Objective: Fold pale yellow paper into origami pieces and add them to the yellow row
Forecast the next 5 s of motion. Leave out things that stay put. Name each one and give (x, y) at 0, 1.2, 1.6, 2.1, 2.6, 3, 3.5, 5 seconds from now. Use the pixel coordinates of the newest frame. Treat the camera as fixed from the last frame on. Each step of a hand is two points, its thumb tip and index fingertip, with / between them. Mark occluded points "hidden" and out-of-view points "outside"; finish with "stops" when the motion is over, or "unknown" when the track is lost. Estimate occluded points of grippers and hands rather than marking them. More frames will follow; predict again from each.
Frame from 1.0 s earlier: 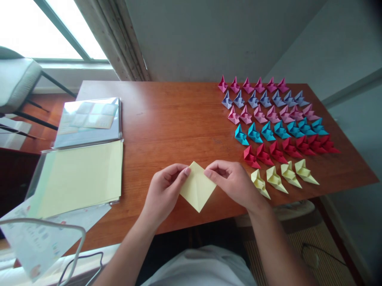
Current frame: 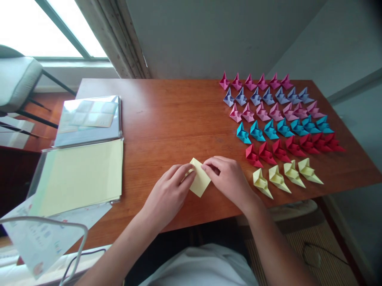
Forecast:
left hand: (186, 182)/(197, 175) (188, 179)/(197, 173) (186, 193)/(204, 176) (196, 179)/(202, 178) (197, 180)/(203, 178) (196, 174)/(198, 176) (198, 174)/(200, 176) (180, 183)/(185, 179)
right hand: (204, 165)/(204, 171) (209, 178)/(199, 178) (207, 176)/(200, 176) (209, 176)/(202, 172) (212, 175)/(205, 176) (209, 173)/(206, 176) (207, 172)/(204, 176) (207, 174)/(204, 180)

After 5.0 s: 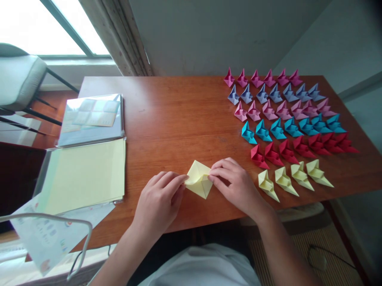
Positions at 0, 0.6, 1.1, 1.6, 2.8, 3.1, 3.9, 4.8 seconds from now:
left hand: (183, 184)/(189, 180) (191, 176)/(196, 163) (189, 173)/(192, 163) (190, 172)/(194, 163) (193, 183)/(201, 169) (193, 184)/(201, 170) (198, 187)/(201, 171) (199, 187)/(201, 171)
right hand: (211, 175)/(208, 181) (206, 169)/(207, 175) (203, 164)/(207, 171) stops

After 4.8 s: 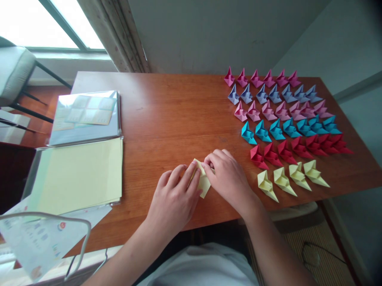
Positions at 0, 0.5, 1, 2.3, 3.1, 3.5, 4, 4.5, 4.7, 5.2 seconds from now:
folded pale yellow origami paper: (202, 177) (203, 176) (202, 173) (197, 172) (198, 172) (197, 170) (199, 177) (198, 177) (199, 177) (200, 171)
left hand: (199, 188)/(201, 172) (206, 191)/(199, 172) (208, 191)/(203, 170) (225, 224)/(211, 174) (219, 225)/(214, 177) (221, 225)/(208, 175) (202, 219)/(184, 185) (183, 192)/(179, 173) (189, 181)/(187, 165) (195, 175)/(195, 155)
right hand: (203, 162)/(207, 169) (199, 159)/(206, 161) (200, 161)/(206, 163) (201, 161)/(207, 164) (208, 157)/(208, 163) (211, 169)/(212, 172) (210, 168)/(212, 172) (210, 170)/(212, 173) (210, 171)/(213, 171) (214, 174)/(214, 177)

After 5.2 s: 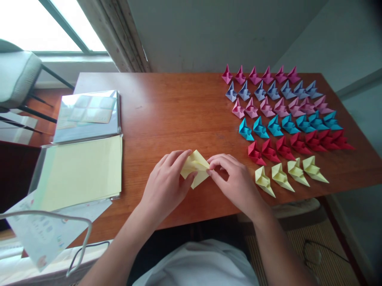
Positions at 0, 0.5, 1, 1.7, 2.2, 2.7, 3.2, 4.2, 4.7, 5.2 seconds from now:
folded pale yellow origami paper: (196, 167) (206, 176) (210, 171) (198, 166) (194, 161) (197, 164) (200, 167) (195, 163) (197, 169) (197, 165)
left hand: (192, 171)/(192, 152) (201, 172)/(200, 159) (202, 173)/(200, 174) (202, 178)/(204, 167) (203, 178)/(201, 166) (205, 177)/(206, 169) (206, 183)/(209, 173) (171, 170)/(187, 155) (184, 182)/(195, 173) (190, 175)/(195, 175)
right hand: (211, 170)/(210, 172) (218, 168)/(209, 166) (217, 161)/(217, 146) (207, 168)/(206, 171) (210, 167)/(210, 171) (209, 165)/(207, 167) (208, 159)/(207, 170) (209, 166)/(203, 165) (210, 174)/(200, 170) (210, 171)/(205, 173)

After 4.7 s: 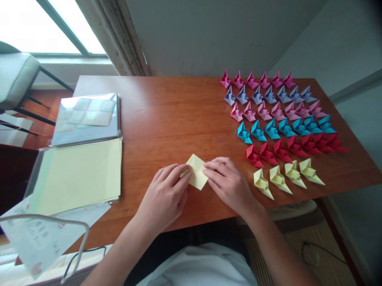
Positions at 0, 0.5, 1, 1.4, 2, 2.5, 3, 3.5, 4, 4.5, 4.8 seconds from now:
folded pale yellow origami paper: (196, 172) (197, 167) (195, 165) stops
left hand: (184, 185)/(195, 175) (190, 178)/(194, 178) (188, 167)/(193, 158) (187, 165)/(191, 158) (197, 177)/(198, 163) (198, 179)/(198, 163) (198, 181)/(198, 164) (198, 181)/(198, 164) (197, 182)/(198, 164) (199, 184)/(197, 165) (205, 189)/(198, 166)
right hand: (210, 176)/(200, 173) (209, 173)/(205, 176) (203, 163)/(206, 170) (202, 161)/(207, 169) (200, 160)/(207, 167) (200, 160)/(206, 167) (200, 160)/(206, 167) (201, 158)/(206, 167) (198, 157)/(200, 160) stops

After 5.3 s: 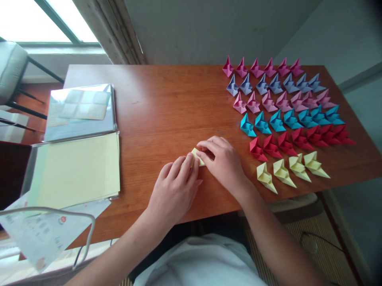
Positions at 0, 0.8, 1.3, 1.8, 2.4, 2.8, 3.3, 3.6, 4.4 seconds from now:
left hand: (197, 178)/(199, 161) (184, 167)/(182, 166) (185, 165)/(181, 165) (201, 185)/(202, 164) (223, 204)/(205, 165) (225, 205)/(210, 164) (224, 210)/(212, 164) (223, 211)/(210, 164) (192, 201)/(180, 168)
right hand: (198, 152)/(196, 151) (195, 150)/(192, 151) (195, 150)/(192, 151) (195, 150)/(193, 151) (197, 149)/(193, 150) (220, 151)/(210, 149) (218, 160)/(208, 158) (216, 159)/(208, 156) (211, 159)/(204, 156)

